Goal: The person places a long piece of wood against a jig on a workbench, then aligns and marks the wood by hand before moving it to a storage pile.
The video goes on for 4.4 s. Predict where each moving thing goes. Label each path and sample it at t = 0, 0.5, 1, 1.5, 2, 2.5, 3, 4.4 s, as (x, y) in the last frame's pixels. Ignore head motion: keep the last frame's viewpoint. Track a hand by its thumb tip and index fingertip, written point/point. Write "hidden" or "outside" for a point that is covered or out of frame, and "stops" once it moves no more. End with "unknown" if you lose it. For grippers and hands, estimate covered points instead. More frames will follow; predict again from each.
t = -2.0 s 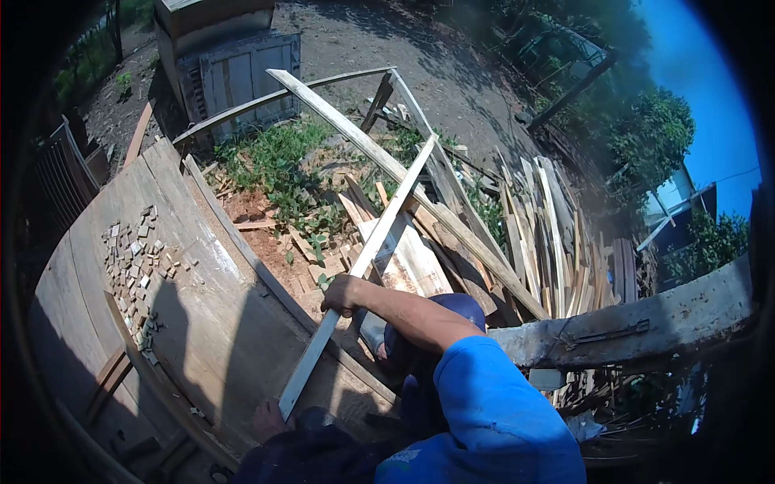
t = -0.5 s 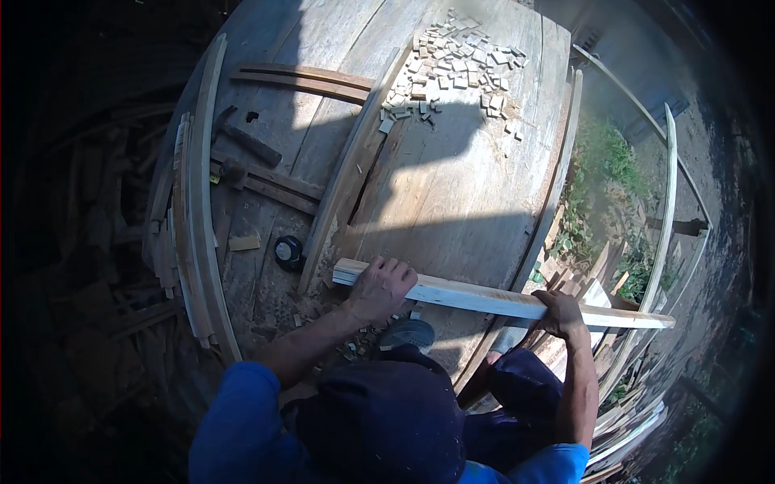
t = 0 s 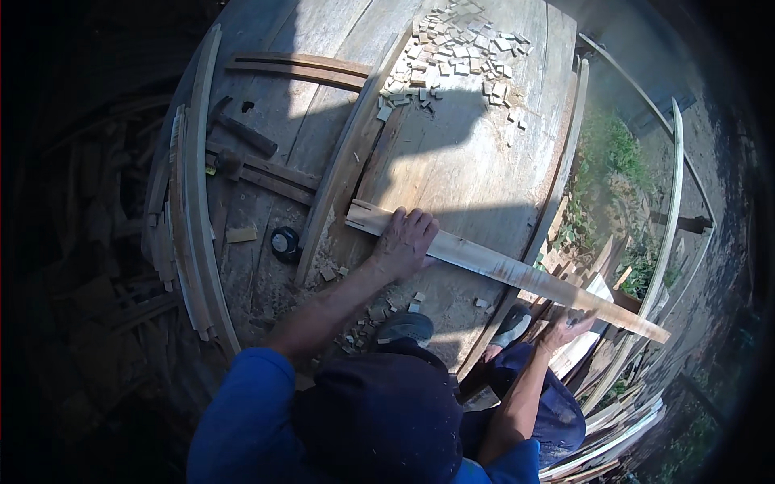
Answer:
long pale wooden slat: (503, 269) (501, 251) (503, 246) (506, 240) (505, 226) (512, 205) (504, 277) (513, 221)
left hand: (435, 263)/(434, 228) (439, 245)/(429, 212) (441, 237)/(429, 201) (436, 203)/(433, 194) (447, 211)/(440, 180) (454, 196)/(443, 157) (436, 267)/(438, 244) (453, 210)/(446, 167)
right hand: (570, 304)/(597, 309) (610, 299)/(600, 287) (611, 296)/(602, 282) (614, 292)/(604, 278) (617, 284)/(606, 272) (616, 268)/(602, 254) (614, 309)/(609, 299) (616, 268)/(606, 267)

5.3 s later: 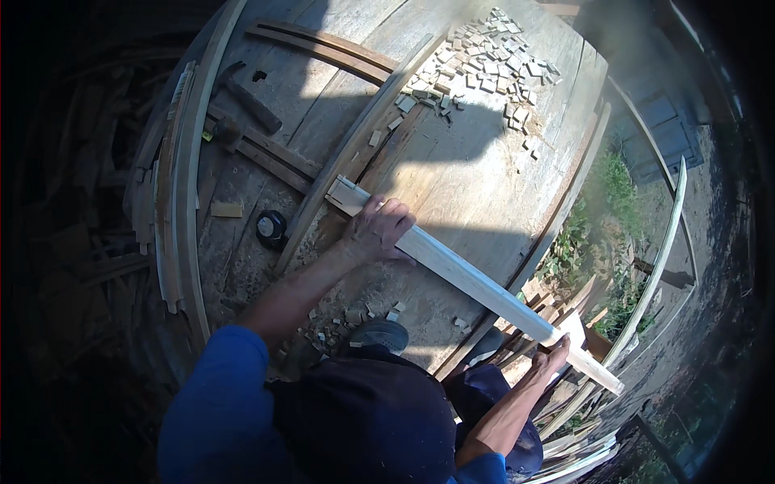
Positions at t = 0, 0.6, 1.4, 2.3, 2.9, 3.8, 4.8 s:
long pale wooden slat: (472, 281) (478, 265) (486, 252) (481, 258) (490, 249) (502, 233) (471, 291)
left hand: (412, 263)/(409, 220) (421, 250)/(417, 206) (429, 233)/(429, 192) (427, 236)/(418, 202) (431, 229)/(430, 186) (443, 212)/(442, 169) (409, 275)/(417, 238)
right hand: (570, 334)/(564, 330) (575, 326)/(570, 318) (581, 317)/(577, 309) (577, 331)/(574, 319) (583, 325)/(578, 312) (590, 310)/(586, 303) (569, 337)/(561, 337)

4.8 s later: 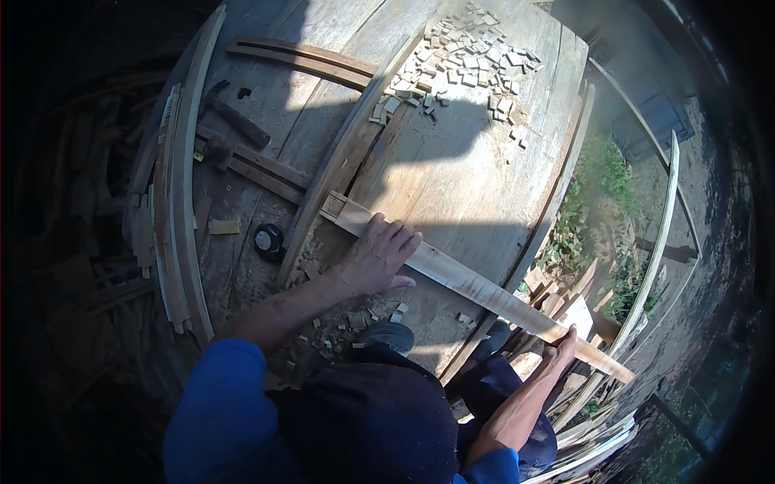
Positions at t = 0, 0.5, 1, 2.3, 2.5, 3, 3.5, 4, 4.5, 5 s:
long pale wooden slat: (475, 287) (480, 262) (485, 255) (500, 229) (502, 221) (503, 270) (490, 273) (496, 248) (498, 254) (490, 249)
left hand: (411, 275)/(415, 239) (427, 254)/(417, 212) (434, 244)/(423, 202) (446, 220)/(442, 172) (447, 209)/(444, 163) (452, 245)/(458, 232) (425, 227)/(423, 224) (431, 209)/(432, 203) (430, 220)/(430, 210) (413, 211)/(415, 206)
right hand: (578, 325)/(569, 326) (586, 320)/(580, 311) (588, 317)/(583, 310) (601, 296)/(594, 291) (601, 292)/(593, 290) (613, 332)/(607, 321) (596, 334)/(583, 322) (604, 308)/(592, 301) (604, 310)/(592, 301) (597, 305)/(588, 297)

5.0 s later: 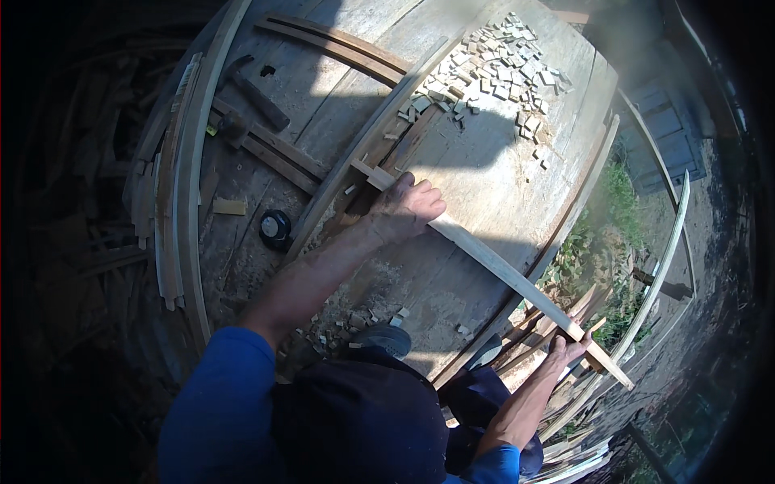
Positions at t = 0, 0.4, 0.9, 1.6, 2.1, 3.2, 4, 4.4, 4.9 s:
long pale wooden slat: (494, 263) (498, 253) (503, 254) (490, 281) (500, 265) (490, 265) (500, 251) (516, 235) (512, 334)
left hand: (426, 216)/(429, 213) (432, 222)/(439, 202) (442, 228)/(446, 201) (432, 260)/(431, 235) (451, 243)/(444, 215) (441, 235)/(428, 218) (447, 227)/(444, 198) (466, 209)/(461, 181) (396, 261)/(385, 235)
right hand: (589, 329)/(581, 321) (592, 324)/(584, 317) (598, 325)/(590, 311) (580, 335)/(575, 333) (593, 327)/(583, 325) (585, 326)/(581, 323) (592, 318)/(584, 320) (601, 305)/(593, 309) (576, 336)/(570, 334)

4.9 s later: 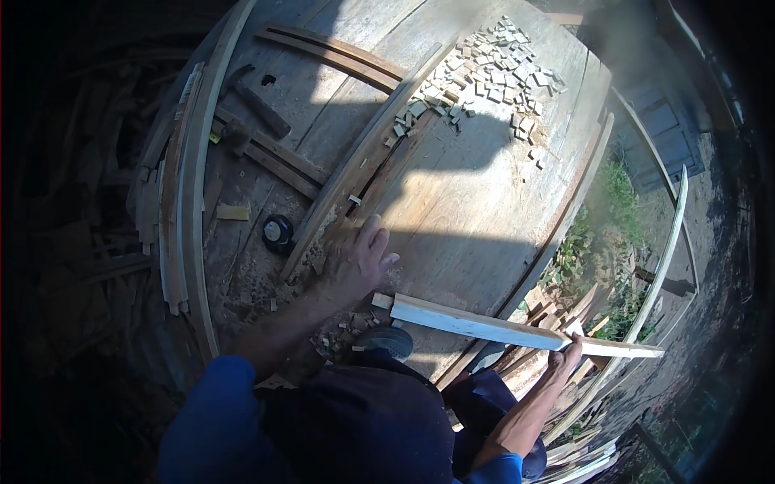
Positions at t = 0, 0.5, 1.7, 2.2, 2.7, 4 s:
long pale wooden slat: (515, 334) (530, 306) (653, 157) (487, 303) (483, 278) (484, 261)
shorter wooden board with tenon: (173, 169) (173, 169) (173, 169) (173, 169) (173, 169) (170, 197)
left hand: (395, 262)/(384, 236) (355, 303)/(336, 300) (628, 3)/(630, 19) (449, 292)/(455, 283) (350, 244)/(340, 247) (179, 199)/(161, 196)
right hand: (578, 333)/(572, 332) (605, 317)/(595, 310) (623, 378)/(649, 355) (571, 395)/(587, 372) (568, 364)/(579, 353) (546, 352)/(570, 315)

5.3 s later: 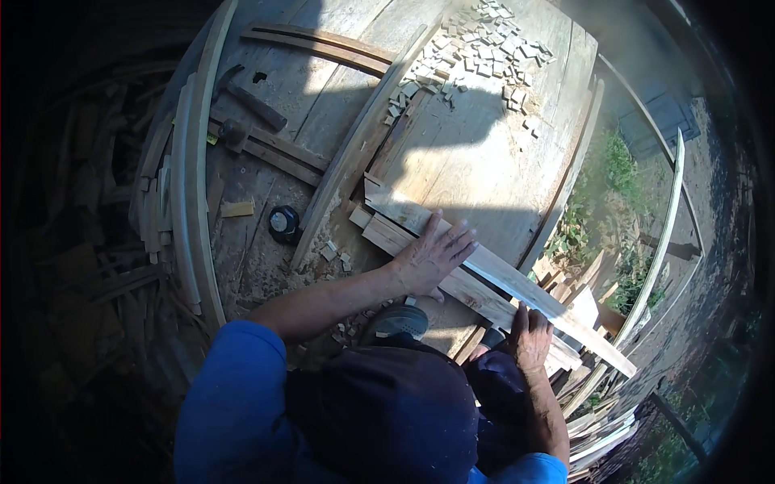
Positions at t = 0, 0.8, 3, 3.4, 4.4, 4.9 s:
long pale wooden slat: (499, 271) (492, 265) (471, 276) (466, 273) (493, 259) (483, 250)
shorter wooden board with tenon: (466, 289) (457, 278) (438, 288) (435, 290) (456, 268) (457, 267)
left hand: (440, 295)/(474, 244) (442, 274)/(467, 230) (427, 251)/(451, 229) (429, 251)/(449, 231) (430, 263)/(453, 220) (433, 248)/(459, 221)
right hand: (515, 328)/(523, 304) (575, 342)/(569, 324) (573, 342)/(564, 332) (572, 341)/(565, 332) (520, 325)/(553, 282) (546, 310)/(558, 283)

